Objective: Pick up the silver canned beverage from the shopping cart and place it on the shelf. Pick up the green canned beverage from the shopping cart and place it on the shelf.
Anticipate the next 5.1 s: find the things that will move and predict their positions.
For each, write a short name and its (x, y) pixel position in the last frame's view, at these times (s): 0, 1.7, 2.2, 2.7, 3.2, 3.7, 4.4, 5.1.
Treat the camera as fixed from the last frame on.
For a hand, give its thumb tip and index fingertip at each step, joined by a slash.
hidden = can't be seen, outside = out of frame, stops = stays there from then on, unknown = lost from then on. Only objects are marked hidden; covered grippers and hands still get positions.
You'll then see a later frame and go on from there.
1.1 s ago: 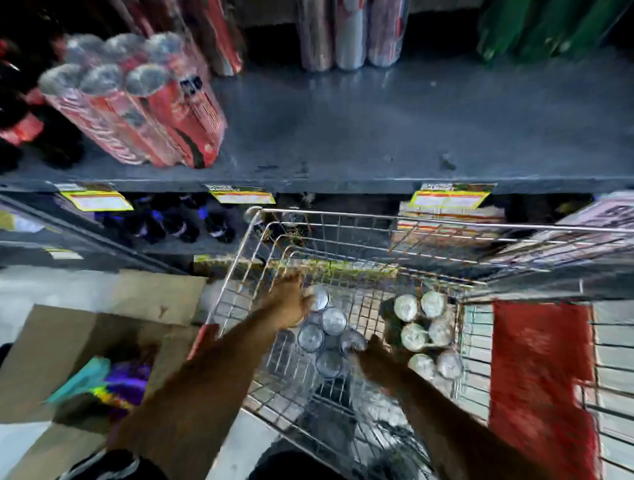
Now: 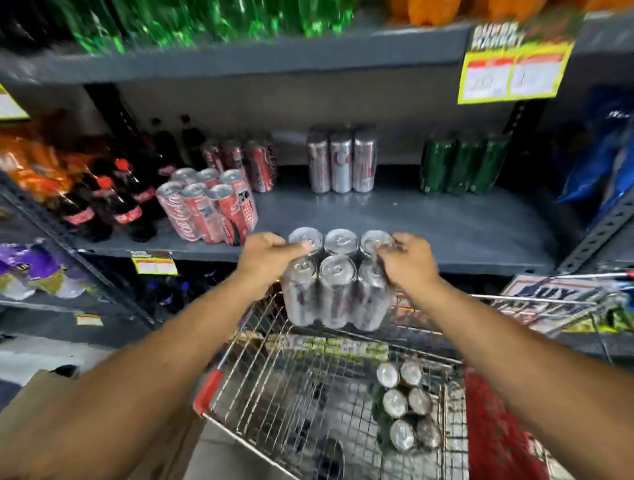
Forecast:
six-pack of silver cans: (338, 277) (297, 210) stops
six-pack of green cans: (404, 406) (404, 398) (404, 401) (426, 312) (430, 213) (430, 213) (484, 210) (486, 211)
left hand: (309, 240)/(293, 252) (403, 357)/(399, 353) (396, 370)/(386, 370) (397, 274)/(367, 280) (402, 186)/(389, 193) (415, 245)/(392, 225) (458, 241)/(440, 225) (444, 242)/(432, 225)
right hand: (375, 238)/(376, 243) (425, 419)/(431, 425) (433, 415)/(430, 417) (463, 297)/(481, 312) (461, 190)/(474, 197) (448, 234)/(479, 198) (508, 232)/(534, 206) (506, 233)/(544, 202)

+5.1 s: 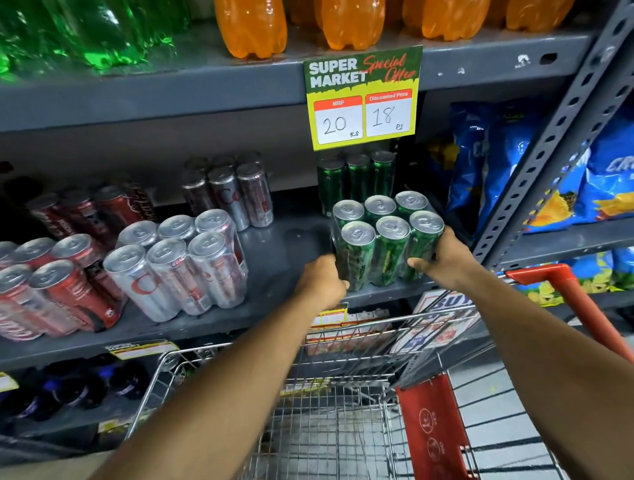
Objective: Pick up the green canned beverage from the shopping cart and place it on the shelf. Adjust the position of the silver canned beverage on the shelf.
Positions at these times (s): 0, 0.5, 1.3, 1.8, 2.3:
six-pack of silver cans: (180, 265) (180, 265) (215, 261) (234, 259) (238, 259)
left hand: (350, 282)/(336, 263) (167, 282)/(123, 230) (168, 290)/(156, 280) (183, 288)/(167, 275) (183, 287)/(169, 271)
right hand: (406, 260)/(433, 221) (256, 269)/(260, 221) (228, 279)/(227, 236) (244, 276)/(247, 232) (247, 276)/(246, 231)

